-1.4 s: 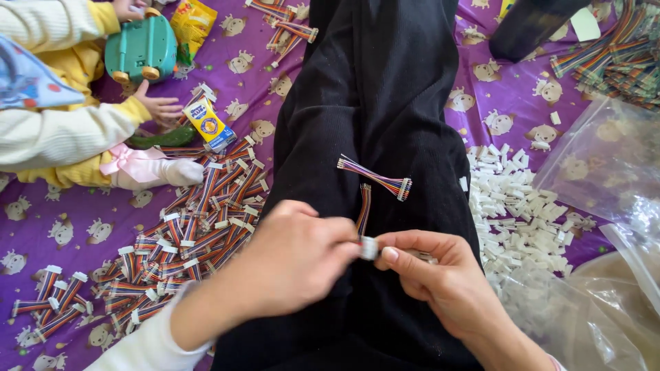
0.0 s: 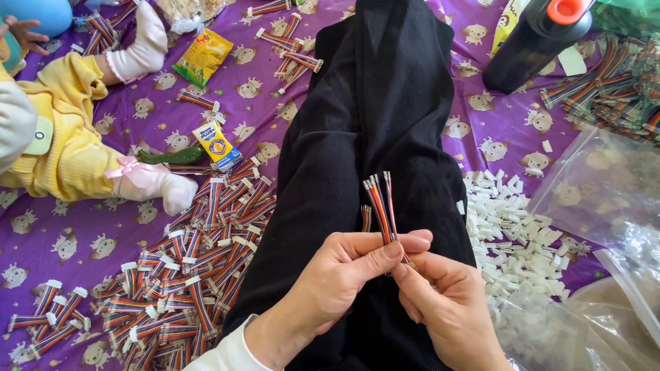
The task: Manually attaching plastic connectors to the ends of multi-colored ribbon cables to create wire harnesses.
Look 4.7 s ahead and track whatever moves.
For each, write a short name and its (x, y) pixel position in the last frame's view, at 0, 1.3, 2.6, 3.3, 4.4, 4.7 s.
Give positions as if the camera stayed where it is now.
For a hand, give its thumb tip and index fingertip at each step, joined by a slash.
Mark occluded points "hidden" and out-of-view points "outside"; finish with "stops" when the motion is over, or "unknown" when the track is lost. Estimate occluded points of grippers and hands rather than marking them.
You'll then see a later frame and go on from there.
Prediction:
multi-colored ribbon cable: (386, 222) (400, 263) (389, 296) (385, 282) (388, 282) (387, 273)
white plastic connector: hidden hidden (400, 292) (401, 284) (401, 285) (395, 279)
left hand: (401, 249)/(424, 241) (414, 275)/(414, 285) (393, 305)/(392, 321) (390, 293)/(378, 311) (388, 286)/(371, 300) (382, 280)/(368, 298)
right hand: (397, 264)/(407, 302) (416, 249)/(408, 260) (403, 294)/(389, 288) (408, 285)/(395, 276) (405, 285)/(395, 283) (396, 283)/(390, 274)

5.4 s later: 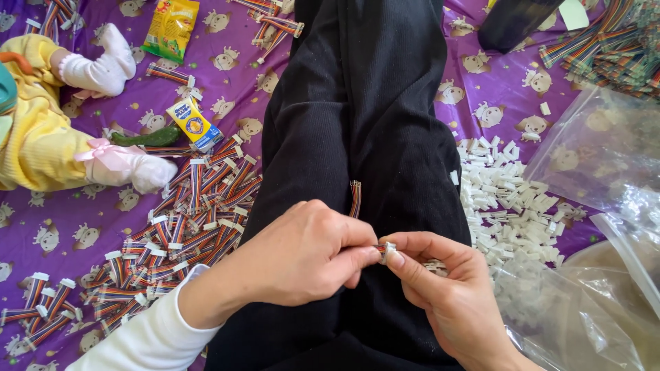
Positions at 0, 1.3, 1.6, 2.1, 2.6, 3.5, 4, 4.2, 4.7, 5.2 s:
multi-colored ribbon cable: (355, 203) (350, 216) (363, 202) (351, 228) (360, 291) (350, 255) (351, 288) (358, 288) (358, 281) (338, 276)
white plastic connector: hidden hidden hidden hidden hidden (403, 237) (382, 251) (386, 256) (399, 271) (394, 264)
handful of white plastic connectors: (434, 268) hidden hidden hidden (432, 278) (420, 263) (422, 276) (417, 285) (429, 271) (436, 265)
left hand: (375, 256)/(355, 274) (342, 222)/(325, 225) (368, 210)/(362, 222) (359, 216)/(386, 212) (388, 285)/(413, 288) (370, 247)/(382, 253) (373, 285)/(381, 294) (375, 290)/(383, 298) (379, 285)/(383, 296) (368, 275)/(369, 288)
right hand: (390, 257)/(381, 248) (374, 240)/(378, 262) (359, 248)/(349, 259) (356, 272)/(343, 283) (400, 239)/(381, 266) (411, 238)/(383, 213) (388, 251)/(385, 245) (382, 263)/(370, 263) (391, 274)/(373, 265) (399, 269)/(382, 250)

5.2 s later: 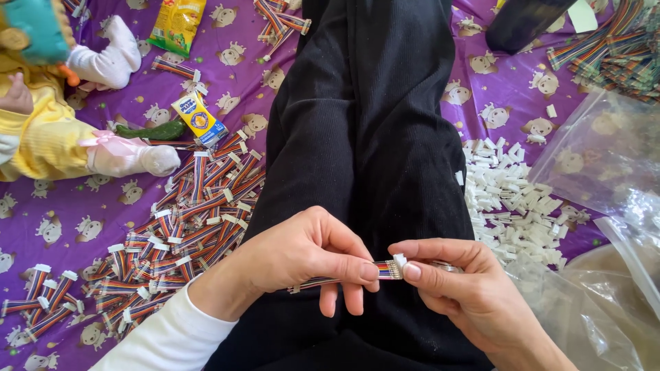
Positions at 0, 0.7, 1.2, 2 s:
multi-colored ribbon cable: (349, 277) (373, 269) (378, 266) (380, 263)
left hand: (377, 276)/(377, 289) (377, 276)/(373, 294) (382, 272)/(380, 289) (377, 268)/(360, 291)
right hand: (406, 271)/(389, 251) (407, 268)/(392, 251) (405, 267)/(392, 252) (393, 268)/(389, 258)

